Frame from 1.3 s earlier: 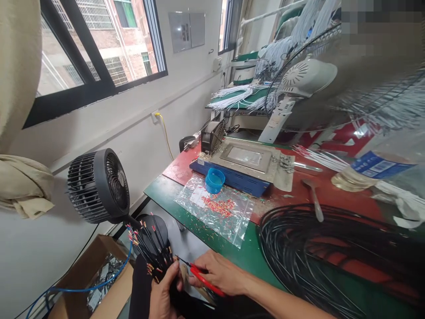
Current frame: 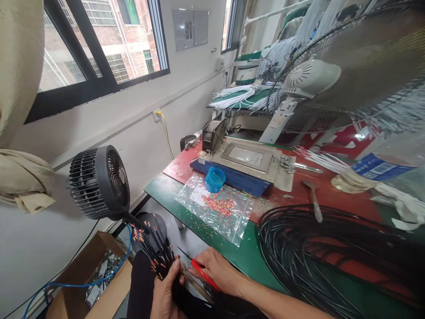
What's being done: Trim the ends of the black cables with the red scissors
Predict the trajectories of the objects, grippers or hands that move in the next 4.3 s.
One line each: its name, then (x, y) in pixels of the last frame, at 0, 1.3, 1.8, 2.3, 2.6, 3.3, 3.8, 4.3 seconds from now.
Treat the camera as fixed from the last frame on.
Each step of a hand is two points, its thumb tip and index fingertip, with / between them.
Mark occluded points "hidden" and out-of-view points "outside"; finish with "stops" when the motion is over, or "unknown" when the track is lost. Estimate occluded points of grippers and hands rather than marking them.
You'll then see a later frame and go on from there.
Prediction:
red-handled scissors: (199, 269) (200, 260) (199, 261) (200, 265) (201, 265) (201, 263) stops
bundle of black cables: (158, 254) (164, 257) stops
left hand: (180, 258)/(179, 257) (187, 269)/(184, 265) (189, 268)/(186, 266) (188, 272)/(189, 276) (189, 273)/(189, 274) (188, 272)/(188, 272) (187, 270)/(188, 267) (185, 268)/(186, 266)
right hand: (187, 269)/(208, 276) (189, 254)/(196, 274) (188, 265)/(195, 277) (190, 263)/(194, 277) (188, 259)/(197, 280) (188, 260)/(197, 281) (190, 254)/(196, 278) (189, 262)/(193, 282)

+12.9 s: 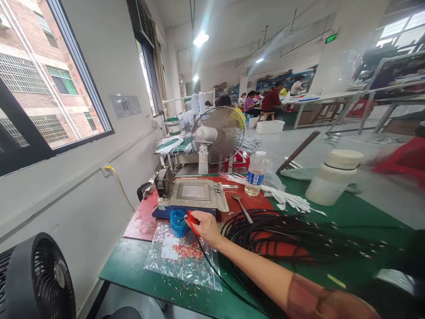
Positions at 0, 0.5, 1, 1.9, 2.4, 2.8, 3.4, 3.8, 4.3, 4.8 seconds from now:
red-handled scissors: hidden hidden (284, 231) outside outside (205, 316) (208, 317) outside outside outside

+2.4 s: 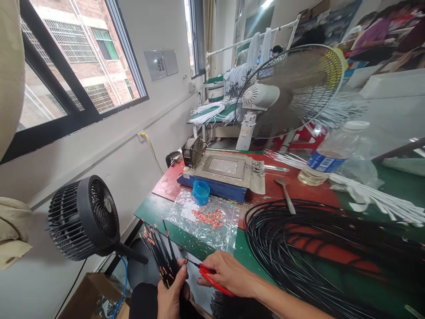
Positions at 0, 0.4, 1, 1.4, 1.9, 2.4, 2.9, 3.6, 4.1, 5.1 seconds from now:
red-handled scissors: (207, 274) (210, 265) (212, 267) (214, 273) (215, 274) (212, 271) stops
bundle of black cables: (164, 260) (167, 256) (175, 265) (177, 268) (176, 270) (174, 267) (173, 268) (172, 268) (174, 269) (169, 269)
left hand: (185, 265)/(184, 260) (187, 261)/(187, 256) (197, 273)/(195, 271) (199, 281)/(199, 278) (199, 287)/(199, 285) (197, 279)/(193, 273) (197, 283)/(195, 277) (194, 276)/(191, 272) (200, 284)/(198, 281) (192, 279)/(187, 275)
right hand: (198, 279)/(219, 277) (197, 267)/(215, 276) (198, 270)/(208, 282) (203, 272)/(204, 285) (204, 274)/(209, 289) (201, 270)/(210, 289) (201, 273)/(206, 287) (200, 267)/(206, 291) (200, 274)/(207, 289) (201, 268)/(203, 289)

